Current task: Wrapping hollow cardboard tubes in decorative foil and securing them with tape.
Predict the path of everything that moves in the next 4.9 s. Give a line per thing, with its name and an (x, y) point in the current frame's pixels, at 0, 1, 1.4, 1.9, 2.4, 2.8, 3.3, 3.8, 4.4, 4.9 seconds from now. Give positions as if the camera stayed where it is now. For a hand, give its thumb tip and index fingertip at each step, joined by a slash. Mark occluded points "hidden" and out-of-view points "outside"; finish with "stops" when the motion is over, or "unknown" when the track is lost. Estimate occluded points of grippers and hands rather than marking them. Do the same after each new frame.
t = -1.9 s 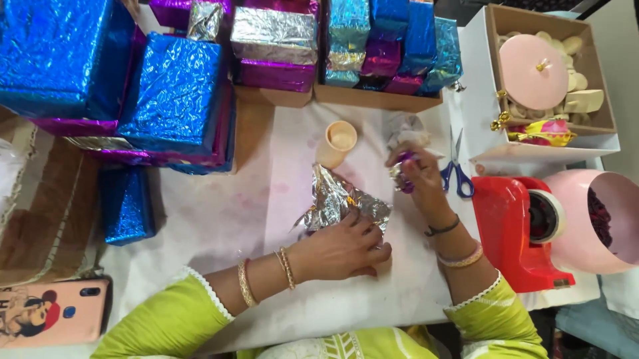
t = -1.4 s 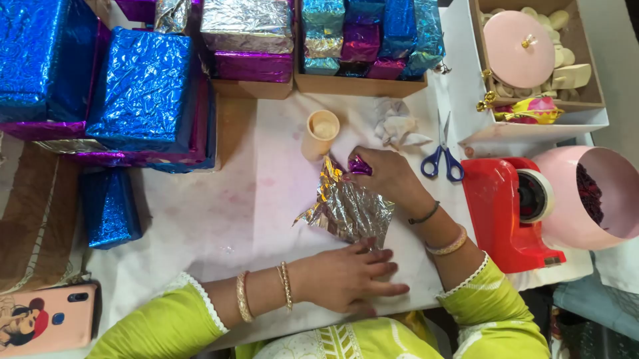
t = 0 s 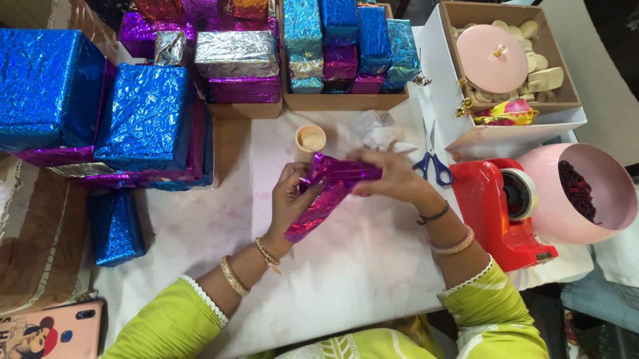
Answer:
purple and silver foil sheet: (341, 173) (358, 189) (358, 184) (354, 197) (353, 191) (353, 190) (347, 210) (344, 211) (349, 184) (346, 176)
purple and silver foil sheet: (312, 217) (310, 228) (317, 232) (320, 248) (318, 254) (319, 253) (321, 251) (321, 251) (321, 251) (311, 248)
left hand: (322, 187)/(317, 181) (347, 237)/(362, 218) (353, 249)/(362, 222) (340, 224)/(350, 198) (343, 227)/(342, 190) (342, 224)/(345, 190) (333, 188)/(331, 174) (329, 183)/(325, 183) (330, 190)/(321, 172) (346, 238)/(359, 208)
right hand: (358, 175)/(355, 153) (364, 160)/(362, 145) (367, 144)/(366, 141) (354, 172)/(350, 157) (355, 164)/(359, 154) (357, 161)/(361, 151) (348, 184)/(347, 172) (351, 182)/(360, 175) (362, 162)/(362, 160) (367, 149)/(363, 144)

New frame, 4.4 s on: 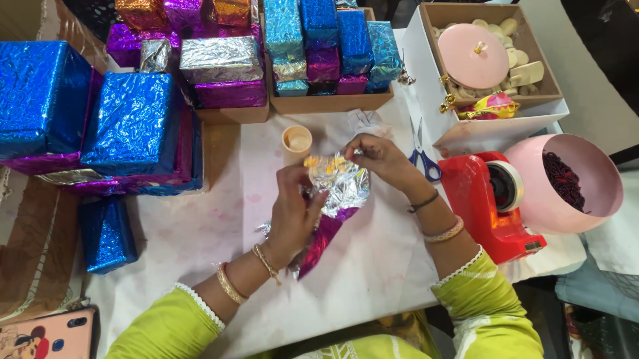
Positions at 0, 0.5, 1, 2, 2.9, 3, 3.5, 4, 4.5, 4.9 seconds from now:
beige cardboard tube: (296, 144) (296, 144) (296, 144) (365, 148) (312, 182) stops
purple and silver foil sheet: (339, 184) (336, 178) (333, 177) (329, 177) (312, 167) (312, 165) (312, 166) (314, 169) stops
purple and silver foil sheet: (310, 246) (304, 249) (299, 256) (303, 267) (303, 263) (302, 262) (308, 263) stops
left hand: (321, 191)/(311, 174) (340, 239)/(351, 208) (343, 236)/(354, 207) (344, 230)/(342, 193) (337, 236)/(342, 209) (333, 235)/(337, 210) (304, 222)/(309, 206) (307, 202)/(301, 192) (297, 186)/(292, 178) (296, 182)/(295, 176)
right hand: (351, 163)/(351, 161) (356, 151)/(352, 146) (345, 140)/(347, 124) (367, 157)/(355, 124) (330, 192)/(319, 160) (330, 191)/(321, 163) (336, 193)/(323, 170) (335, 203)/(330, 174) (339, 179)/(337, 171) (339, 172)/(335, 164)

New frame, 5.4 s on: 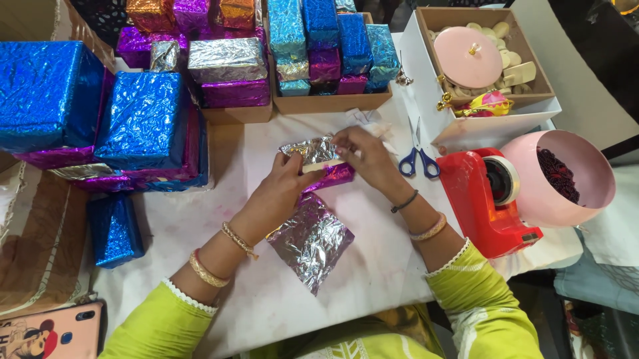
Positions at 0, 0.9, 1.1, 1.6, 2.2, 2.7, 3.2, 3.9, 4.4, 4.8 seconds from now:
purple and silver foil sheet: (318, 164) (323, 173) (324, 175) (314, 176) (318, 172) (313, 172) (313, 174) (308, 173) (317, 172) (299, 167)
purple and silver foil sheet: (310, 241) (310, 241) (310, 241) (310, 241) (310, 241) (290, 213) (294, 239) (304, 248) (294, 256) (322, 171)
left hand: (295, 192)/(325, 172) (297, 192)/(320, 167) (298, 191)/(317, 170) (299, 185)/(305, 157) (306, 189)/(310, 178) (303, 192)/(320, 182) (315, 195)/(321, 167) (319, 204)/(323, 175) (318, 202)/(323, 168) (320, 201)/(329, 176)
right hand: (337, 154)/(335, 143) (334, 164)/(326, 161) (337, 175)/(327, 165) (338, 179)/(333, 170) (336, 176)/(338, 174) (335, 176)/(335, 168) (335, 180)/(334, 165) (329, 219)/(323, 194) (315, 237)/(312, 234) (347, 156)/(356, 145)

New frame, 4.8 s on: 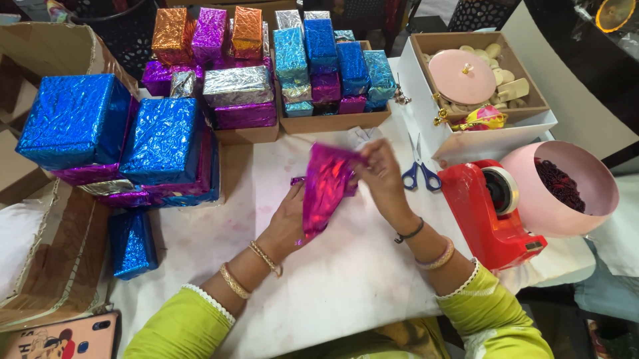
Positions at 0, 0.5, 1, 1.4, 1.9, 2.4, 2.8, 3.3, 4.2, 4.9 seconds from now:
beige cardboard tube: (321, 186) (312, 182) (317, 183) (321, 184) (307, 180) (306, 181) (308, 184) (308, 182) (305, 178) (312, 182)
purple and silver foil sheet: (304, 183) (301, 179) (315, 182) (326, 183) (307, 180) (306, 181) (308, 184) (308, 182) (305, 178) (312, 182)
purple and silver foil sheet: (326, 186) (327, 179) (309, 182) (296, 206) outside outside outside outside hidden hidden
left hand: (325, 216)/(333, 191) (326, 214)/(316, 179) (310, 197)/(307, 174) (294, 215)/(295, 194) outside outside outside outside outside outside
right hand: (349, 172)/(356, 161) (331, 171)/(336, 164) (323, 169)/(328, 161) (326, 160)/(329, 157) (320, 165)/(324, 162) (318, 165)/(320, 160) (318, 170)/(321, 164) (320, 170)/(323, 163) (316, 166)/(319, 159) (323, 171)/(327, 163)

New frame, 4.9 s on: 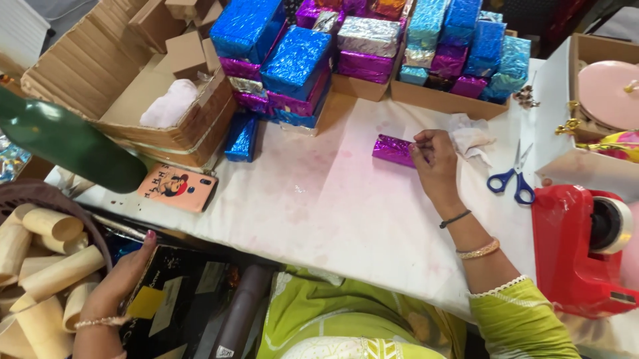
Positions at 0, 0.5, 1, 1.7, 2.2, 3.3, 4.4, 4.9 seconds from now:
left hand: (150, 240)/(151, 255) (279, 201)/(270, 185) (389, 164)/(403, 131) (391, 166)/(400, 129) (390, 166)/(399, 126) (391, 158)/(400, 132) (392, 157)/(396, 148) (391, 158)/(393, 150)
right hand: (412, 146)/(420, 139) (414, 151)/(423, 143) (423, 149)/(430, 140) (426, 163)/(424, 149) (427, 156)/(435, 151) (419, 158)/(426, 131) (422, 160)/(424, 152) (421, 168)/(424, 155)

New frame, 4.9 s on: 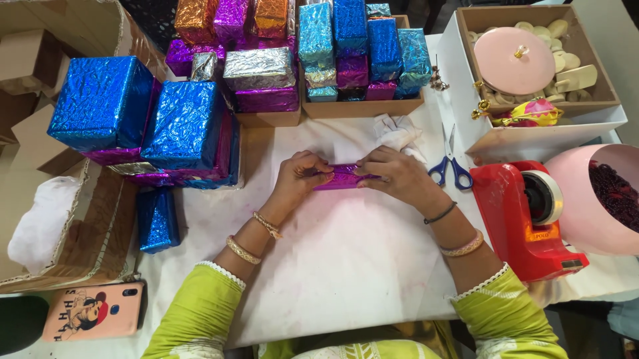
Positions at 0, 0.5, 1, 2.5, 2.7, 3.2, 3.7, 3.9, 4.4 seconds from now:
beige cardboard tube: (341, 177) (340, 176) (340, 175) (341, 175) (343, 174) (353, 173) stops
purple and silver foil sheet: (341, 177) (340, 176) (338, 175) (339, 175) (345, 174) (356, 173) stops
left hand: (329, 179)/(328, 172) (320, 176)/(323, 166) (307, 170)/(316, 156) (306, 172)/(315, 158) (333, 186)/(342, 158) (332, 190)/(347, 173) (329, 193)/(346, 175) (328, 193)/(345, 176) (332, 188)/(346, 172)
right hand: (361, 187)/(359, 173) (360, 185)/(361, 173) (360, 184)/(363, 175) (363, 182)/(366, 174) (363, 181)/(366, 173) (375, 173)/(375, 164) (413, 167)/(421, 166) (456, 214)/(465, 213) (596, 249)/(591, 243)

